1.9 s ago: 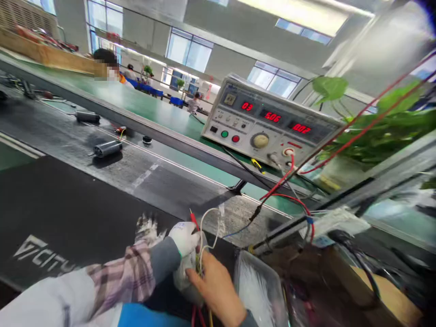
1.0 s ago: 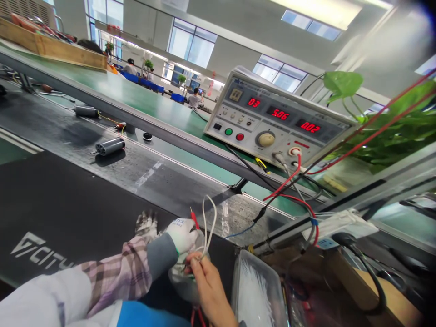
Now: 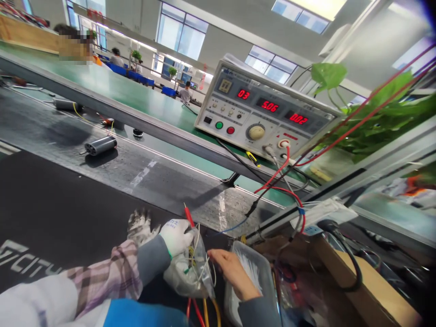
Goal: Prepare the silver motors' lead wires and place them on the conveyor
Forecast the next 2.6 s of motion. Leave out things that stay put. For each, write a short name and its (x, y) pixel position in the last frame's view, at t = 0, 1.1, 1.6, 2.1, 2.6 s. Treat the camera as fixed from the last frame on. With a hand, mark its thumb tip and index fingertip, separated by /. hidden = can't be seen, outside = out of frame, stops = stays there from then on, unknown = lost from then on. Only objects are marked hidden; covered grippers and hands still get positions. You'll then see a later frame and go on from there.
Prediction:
clear plastic bag of test leads: (189, 271) (177, 276) (185, 268) (181, 265) (187, 264)
white lead wire: (206, 263) (187, 232) (195, 255) (189, 260) (181, 266)
left hand: (196, 228)/(189, 236) (195, 231)/(192, 235) (195, 226)/(190, 231) (191, 226)/(189, 230) (188, 221)/(187, 227)
right hand: (214, 244)/(211, 258) (185, 255)/(186, 242) (201, 269)/(195, 271) unknown

